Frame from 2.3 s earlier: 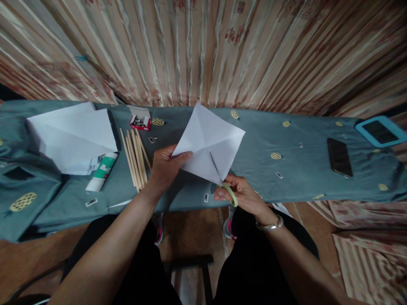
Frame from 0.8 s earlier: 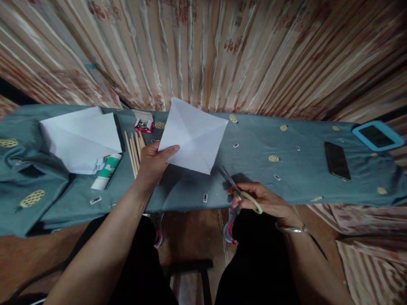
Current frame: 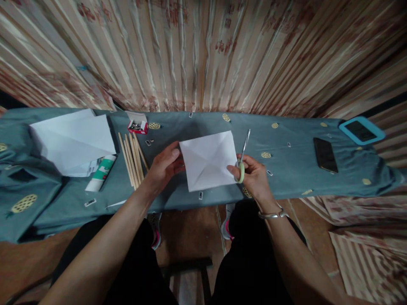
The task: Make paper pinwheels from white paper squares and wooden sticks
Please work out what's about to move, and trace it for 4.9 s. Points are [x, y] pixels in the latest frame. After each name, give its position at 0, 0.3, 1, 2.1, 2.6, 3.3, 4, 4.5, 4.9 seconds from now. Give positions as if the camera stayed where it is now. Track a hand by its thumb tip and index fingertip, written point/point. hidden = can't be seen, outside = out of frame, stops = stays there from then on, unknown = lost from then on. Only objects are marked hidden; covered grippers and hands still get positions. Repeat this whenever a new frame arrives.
creased white paper square: [209, 161] [205, 149] [172, 134] [182, 138] [181, 137] [180, 136] [183, 139] stops
green-handled scissors: [242, 159] [235, 154] [209, 181] [204, 184] stops
left hand: [182, 153]/[184, 144] [206, 172]/[205, 160] [178, 148]/[167, 136] [186, 153]/[178, 144] [183, 153]/[175, 142] [183, 152]/[173, 140] [185, 155]/[179, 147] [187, 157]/[182, 151] [188, 158]/[182, 149]
right hand: [227, 168]/[231, 160] [219, 160]/[226, 153] [200, 190]/[198, 186] [197, 195]/[197, 194] [196, 198]/[197, 192] [196, 199]/[197, 191] [195, 198]/[197, 189] stops

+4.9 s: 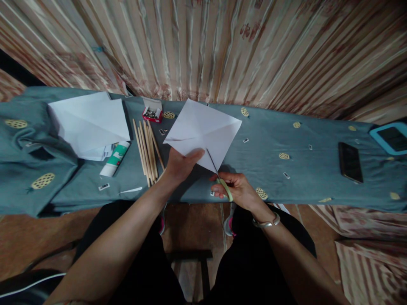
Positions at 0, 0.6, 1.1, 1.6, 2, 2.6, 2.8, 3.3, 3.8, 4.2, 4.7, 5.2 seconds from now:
creased white paper square: [203, 133] [205, 136] [204, 136] [206, 137] [208, 138] [207, 138] [207, 138] [206, 139] [206, 149] [206, 158] [213, 158] [203, 137]
green-handled scissors: [219, 177] [220, 176] [220, 176] [221, 175] [221, 175] [221, 175] [221, 175] [220, 175] [235, 186] [270, 154] [255, 152] [242, 144]
left hand: [204, 151]/[198, 140] [207, 153]/[201, 144] [206, 153]/[201, 145] stops
right hand: [209, 191]/[211, 185] [210, 191]/[210, 183] [210, 189]/[209, 183] [210, 187]/[211, 184] [210, 186]/[212, 185] [209, 185]/[212, 184] [209, 185]/[213, 186] [209, 184]/[212, 187] [229, 195]/[227, 196] [266, 156]/[250, 156] [240, 158]/[240, 152] [224, 148]/[230, 144]

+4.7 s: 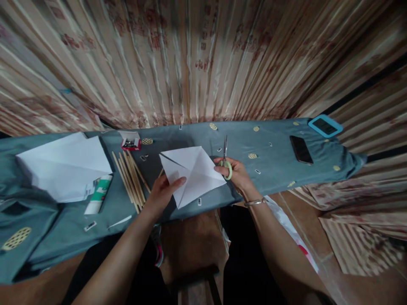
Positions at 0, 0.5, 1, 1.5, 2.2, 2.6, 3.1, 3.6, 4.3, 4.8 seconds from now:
creased white paper square: [193, 173] [180, 157] [158, 148] [165, 151] stops
green-handled scissors: [225, 160] [213, 156] [199, 185] [194, 188] stops
left hand: [186, 179]/[184, 176] [186, 169]/[183, 166] [170, 160]/[157, 148] [174, 163]/[162, 151] [178, 166]/[169, 154] stops
right hand: [214, 168]/[215, 162] [199, 163]/[205, 157] [196, 188]/[194, 194] [191, 196]/[189, 201] [191, 198]/[191, 201] [191, 199]/[191, 200] [191, 200]/[191, 200] [191, 201]/[190, 201] [190, 203]/[190, 199] [189, 205]/[190, 199]

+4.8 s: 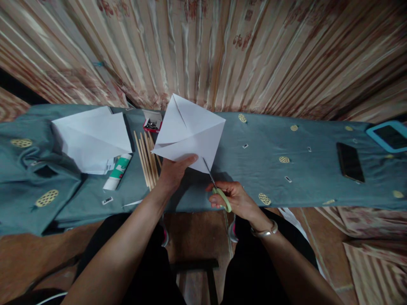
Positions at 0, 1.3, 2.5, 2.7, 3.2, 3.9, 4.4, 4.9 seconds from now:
creased white paper square: [190, 134] [199, 142] [202, 145] [202, 145] [202, 146] [188, 144] [217, 172] [214, 160]
green-handled scissors: [215, 186] [217, 184] [218, 183] [218, 183] [218, 184] [248, 184] [252, 167] [248, 164]
left hand: [198, 156]/[191, 143] [205, 163]/[198, 153] [208, 167]/[202, 157] [208, 168]/[202, 158] [208, 168]/[202, 158] [195, 161]/[186, 150] [210, 180]/[208, 170] [220, 173]/[217, 168]
right hand: [207, 202]/[207, 194] [206, 199]/[208, 193] [207, 195]/[211, 194] [207, 195]/[213, 196] [207, 194]/[213, 195] [243, 191]/[237, 190] [239, 176]/[242, 168] [230, 170]/[235, 165]

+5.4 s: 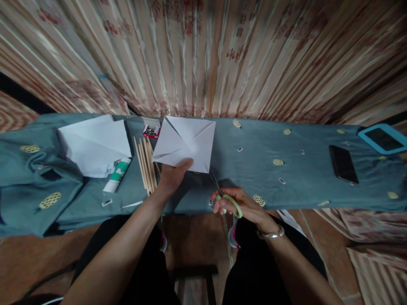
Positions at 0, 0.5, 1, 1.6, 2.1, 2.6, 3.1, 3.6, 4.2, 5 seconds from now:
creased white paper square: [186, 144] [194, 149] [195, 149] [195, 149] [195, 150] [192, 150] [196, 152] [195, 152] [199, 154] [201, 158]
left hand: [194, 160]/[185, 147] [201, 165]/[193, 149] [201, 165]/[194, 150] [201, 165]/[193, 151] [201, 165]/[195, 150] [200, 165]/[196, 154] [202, 169]/[198, 158] [202, 169]/[197, 155] [205, 171]/[199, 159] [206, 174]/[201, 162]
right hand: [217, 199]/[213, 202] [214, 201]/[213, 205] [215, 202]/[216, 206] [215, 203]/[214, 204] [213, 206]/[215, 205] [213, 206]/[214, 203] [212, 202]/[214, 203] [211, 202]/[214, 202] stops

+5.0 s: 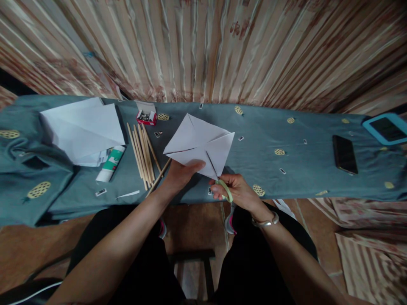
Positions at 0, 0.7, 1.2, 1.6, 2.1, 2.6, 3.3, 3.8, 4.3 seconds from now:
creased white paper square: [200, 146] [200, 147] [201, 147] [201, 147] [200, 148] [191, 146] [201, 155] [201, 153] [203, 156]
green-handled scissors: [218, 178] [218, 177] [218, 178] [218, 178] [218, 178] [244, 178] [256, 161] [258, 151] [258, 150]
left hand: [205, 163]/[199, 151] [205, 164]/[199, 156] [206, 164]/[199, 157] [207, 165]/[200, 155] [206, 165]/[199, 155] [195, 162]/[190, 150] [198, 167]/[198, 159] [203, 164]/[193, 138] [202, 167]/[185, 136]
right hand: [208, 190]/[210, 189] [207, 190]/[212, 189] [208, 190]/[212, 189] [208, 189]/[213, 190] [206, 190]/[211, 190] [238, 190]/[237, 188] [243, 166]/[250, 159] [255, 159]/[266, 149] [261, 155]/[264, 152]

